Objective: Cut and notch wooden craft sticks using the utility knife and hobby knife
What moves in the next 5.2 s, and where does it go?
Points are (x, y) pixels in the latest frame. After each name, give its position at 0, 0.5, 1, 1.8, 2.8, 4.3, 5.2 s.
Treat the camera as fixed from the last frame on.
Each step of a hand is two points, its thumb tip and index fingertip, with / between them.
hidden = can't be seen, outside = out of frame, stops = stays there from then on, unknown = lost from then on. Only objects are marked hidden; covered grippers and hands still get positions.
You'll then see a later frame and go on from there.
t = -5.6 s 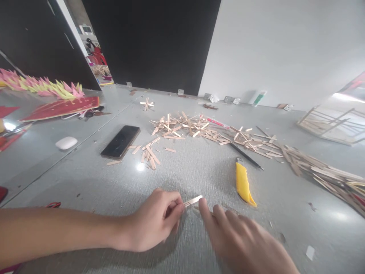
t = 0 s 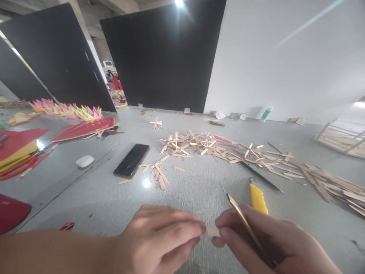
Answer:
notched wooden craft stick: (208, 231) (201, 223) (200, 208) (199, 212) (201, 234) (201, 215) (205, 230)
gold-handled hobby knife: hidden (225, 215) (225, 199) (224, 203) (219, 212) (232, 200) (248, 214)
left hand: (190, 232)/(203, 236) (183, 226)/(201, 236) (186, 206)/(193, 212) (187, 209)/(192, 215) (189, 229)/(198, 241) (184, 210)/(194, 216) (193, 241)/(201, 223)

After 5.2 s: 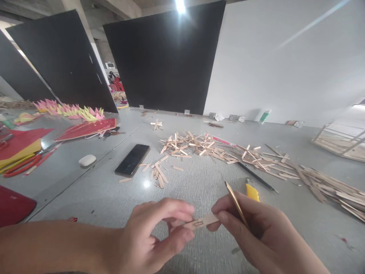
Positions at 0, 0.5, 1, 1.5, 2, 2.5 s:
gold-handled hobby knife: (239, 209) (233, 217) (228, 223) (224, 228) (225, 237) (225, 238)

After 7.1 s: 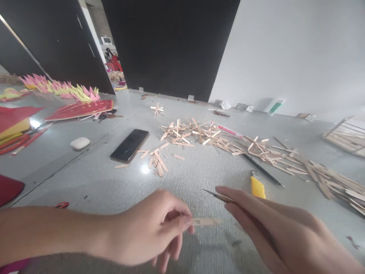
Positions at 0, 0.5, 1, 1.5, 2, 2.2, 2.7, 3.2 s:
notched wooden craft stick: (200, 221) (193, 216) stops
gold-handled hobby knife: (235, 203) (224, 229) (233, 230) (242, 232) (242, 243) hidden hidden hidden
left hand: (197, 222)/(187, 240) (191, 214)/(179, 230) (191, 214)/(180, 228) (192, 214)/(181, 228) (192, 216)/(182, 228) (190, 216)/(181, 229) stops
right hand: (237, 215)/(216, 196) (231, 243)/(210, 219) unknown

